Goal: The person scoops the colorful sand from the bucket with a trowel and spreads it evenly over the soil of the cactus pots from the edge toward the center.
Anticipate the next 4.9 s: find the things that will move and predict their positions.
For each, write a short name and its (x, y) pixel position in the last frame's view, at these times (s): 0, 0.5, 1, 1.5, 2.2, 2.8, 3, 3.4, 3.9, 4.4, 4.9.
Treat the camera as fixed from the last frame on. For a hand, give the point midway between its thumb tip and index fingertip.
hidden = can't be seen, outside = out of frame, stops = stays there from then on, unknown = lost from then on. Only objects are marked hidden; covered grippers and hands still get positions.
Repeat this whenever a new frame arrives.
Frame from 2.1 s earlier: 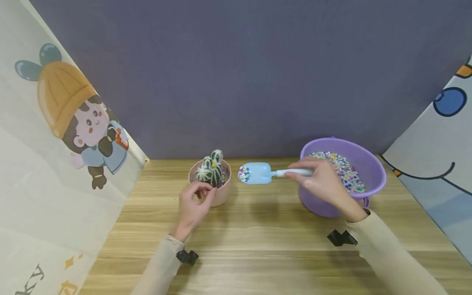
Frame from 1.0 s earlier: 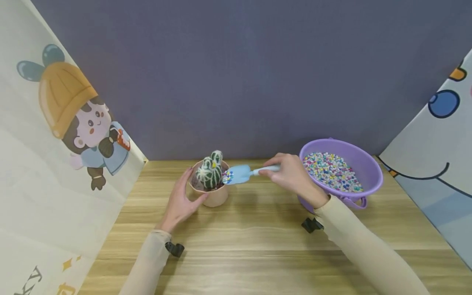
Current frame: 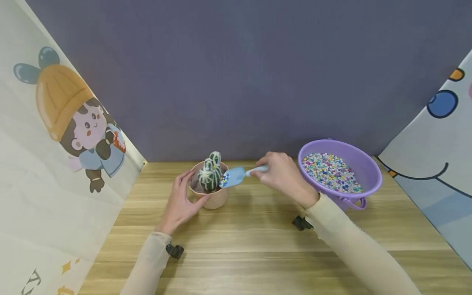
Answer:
right hand: (255, 171) (257, 171) (259, 174) (261, 172) (260, 171) (259, 173) (257, 173) (256, 173) (258, 173) (259, 174) (267, 175)

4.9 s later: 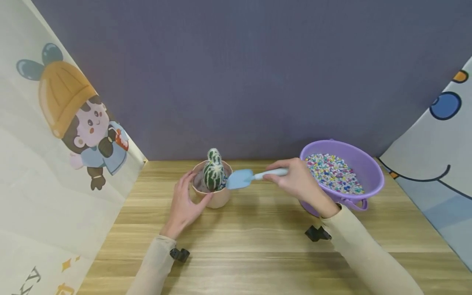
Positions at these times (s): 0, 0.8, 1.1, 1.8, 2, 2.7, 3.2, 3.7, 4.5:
light blue trowel: (254, 177) (287, 166) (299, 163) (335, 161) (343, 163) (371, 174) (351, 173) (348, 172) (357, 170)
left hand: (204, 184) (220, 187) (236, 191) (272, 188) (286, 186) (310, 175) (316, 174) stops
right hand: (267, 175) (305, 166) (319, 164) (356, 163) (365, 165) (395, 173) (368, 173) (368, 173) (380, 174)

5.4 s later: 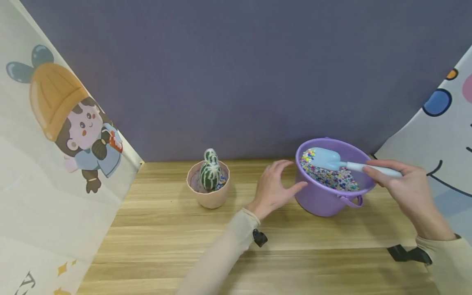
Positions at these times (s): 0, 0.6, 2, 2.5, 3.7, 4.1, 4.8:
light blue trowel: (345, 165) (327, 166) (279, 179) (266, 180) (249, 177) stops
left hand: (303, 173) (277, 176) (233, 192) (217, 192) (204, 183) stops
right hand: (369, 168) (351, 168) (297, 180) (283, 181) (261, 175) (259, 175) (257, 173)

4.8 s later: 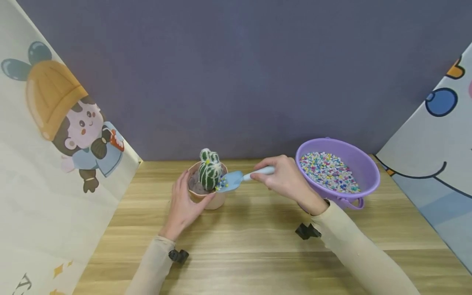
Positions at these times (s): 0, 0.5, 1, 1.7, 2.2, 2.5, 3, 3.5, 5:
light blue trowel: (244, 178) (244, 178) (245, 178) (245, 177) (246, 177) (244, 177) (247, 179) (252, 183) (286, 169)
left hand: (202, 182) (205, 183) (205, 184) (206, 185) (207, 185) (208, 185) (207, 185) (207, 186) (219, 184)
right hand: (255, 173) (254, 174) (255, 174) (257, 173) (257, 173) (255, 174) (259, 175) (266, 180) (306, 169)

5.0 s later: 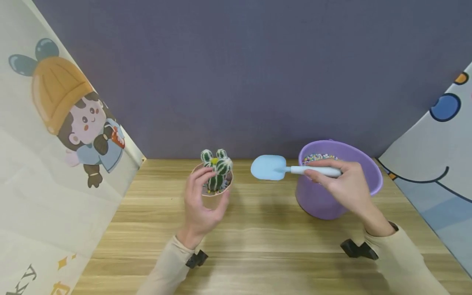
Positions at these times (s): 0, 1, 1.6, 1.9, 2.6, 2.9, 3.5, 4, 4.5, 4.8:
light blue trowel: (290, 170) (336, 160) (342, 173) (349, 174) (363, 172) (346, 169) (356, 170) (361, 171) (359, 170) (355, 171)
left hand: (223, 183) (281, 198) (304, 182) (311, 177) (316, 175) (315, 175) (315, 175) (315, 175) (313, 176) (307, 180)
right hand: (310, 170) (359, 163) (363, 173) (371, 175) (387, 170) (365, 169) (378, 170) (383, 173) (382, 173) (378, 173)

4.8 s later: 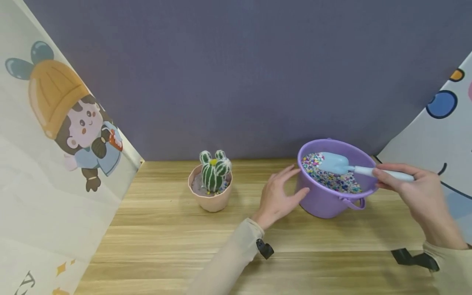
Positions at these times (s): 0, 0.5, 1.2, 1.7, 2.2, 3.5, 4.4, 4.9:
light blue trowel: (354, 169) (342, 168) (320, 174) (306, 178) (289, 182) (252, 183) stops
left hand: (307, 179) (295, 180) (279, 185) (258, 190) (241, 190) (201, 182) (208, 184) (205, 183)
right hand: (378, 170) (365, 171) (342, 176) (327, 178) (311, 183) (267, 182) (261, 179) (259, 180)

